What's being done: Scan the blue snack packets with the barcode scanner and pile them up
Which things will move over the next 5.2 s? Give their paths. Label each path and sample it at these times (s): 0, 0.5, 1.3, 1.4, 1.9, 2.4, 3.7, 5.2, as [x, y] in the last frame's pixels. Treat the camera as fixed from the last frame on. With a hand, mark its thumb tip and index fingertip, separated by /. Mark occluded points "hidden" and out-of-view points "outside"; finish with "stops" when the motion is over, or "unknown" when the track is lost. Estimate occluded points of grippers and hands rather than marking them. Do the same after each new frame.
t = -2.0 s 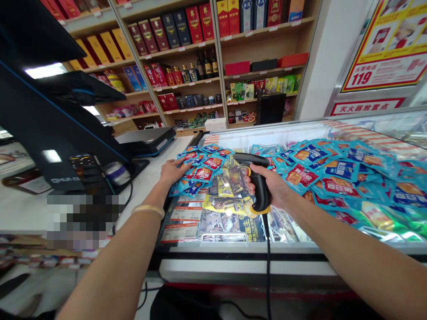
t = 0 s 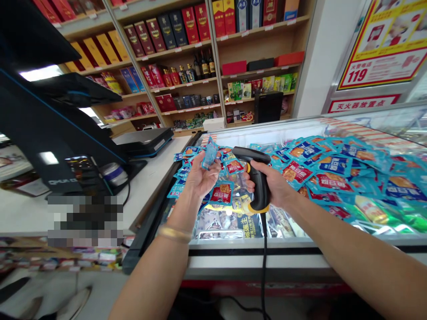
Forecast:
black and yellow barcode scanner: [258, 178] [256, 184] [290, 169] [314, 165] [359, 159] [324, 158] [277, 178] [341, 160]
blue snack packet with red label: [210, 154] [207, 154] [244, 143] [267, 148] [302, 160] hidden hidden hidden
blue snack packet: hidden hidden hidden hidden hidden hidden [233, 159] [282, 151]
left hand: [203, 152]/[215, 151] [198, 152]/[214, 152] [248, 151]/[245, 148] [273, 154]/[264, 146] [321, 185]/[307, 155] [254, 163]/[244, 147] [234, 160]/[234, 157] [280, 155]/[290, 149]
right hand: [249, 162]/[248, 171] [242, 168]/[244, 178] [278, 151]/[277, 160] [303, 144]/[301, 154] [350, 141]/[346, 151] [314, 137]/[312, 147] [266, 163]/[265, 171] [333, 140]/[328, 149]

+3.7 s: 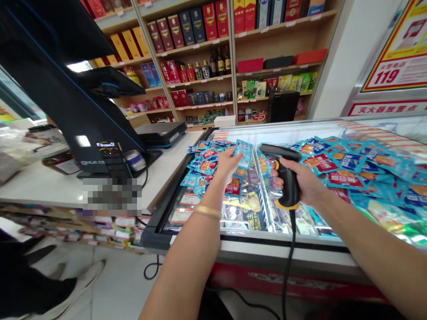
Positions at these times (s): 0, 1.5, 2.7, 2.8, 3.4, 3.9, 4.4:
black and yellow barcode scanner: [287, 175] [366, 159] [278, 191] [280, 191] [279, 201] [278, 200] [397, 179]
blue snack packet: [244, 154] [294, 150] hidden hidden hidden hidden hidden
blue snack packet with red label: [233, 186] [233, 186] [227, 184] [227, 183] [230, 172] [233, 172] [310, 156]
left hand: [245, 155]/[245, 152] [292, 154]/[302, 148] [241, 188]/[239, 182] [239, 183]/[239, 177] [220, 165]/[231, 164] [225, 167]/[233, 162] [306, 165]/[308, 148]
right hand: [277, 160]/[276, 167] [350, 140]/[343, 150] [267, 171]/[266, 179] [270, 172]/[268, 180] [266, 181]/[264, 189] [265, 180]/[263, 188] [374, 158]/[366, 167]

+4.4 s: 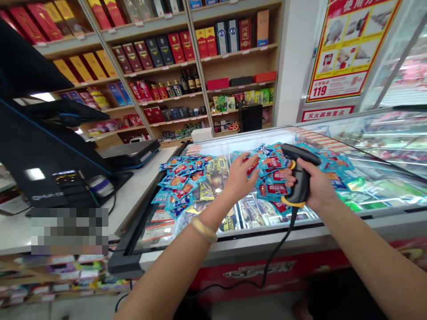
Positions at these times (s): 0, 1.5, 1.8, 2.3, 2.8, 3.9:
black and yellow barcode scanner: [300, 174] [213, 197] stops
black smartphone: [73, 189] [73, 189] [73, 189] [75, 191] [58, 184] [191, 223]
left hand: [256, 170]/[257, 156] [161, 259]/[158, 236] [137, 263]/[124, 242] [103, 191]/[53, 197] [87, 184]/[69, 187] [69, 254]/[69, 258]
right hand: [293, 160]/[291, 167] [208, 187]/[210, 161] [200, 180]/[198, 178] [203, 194]/[200, 170] [215, 222]/[215, 190] [193, 223]/[192, 216]

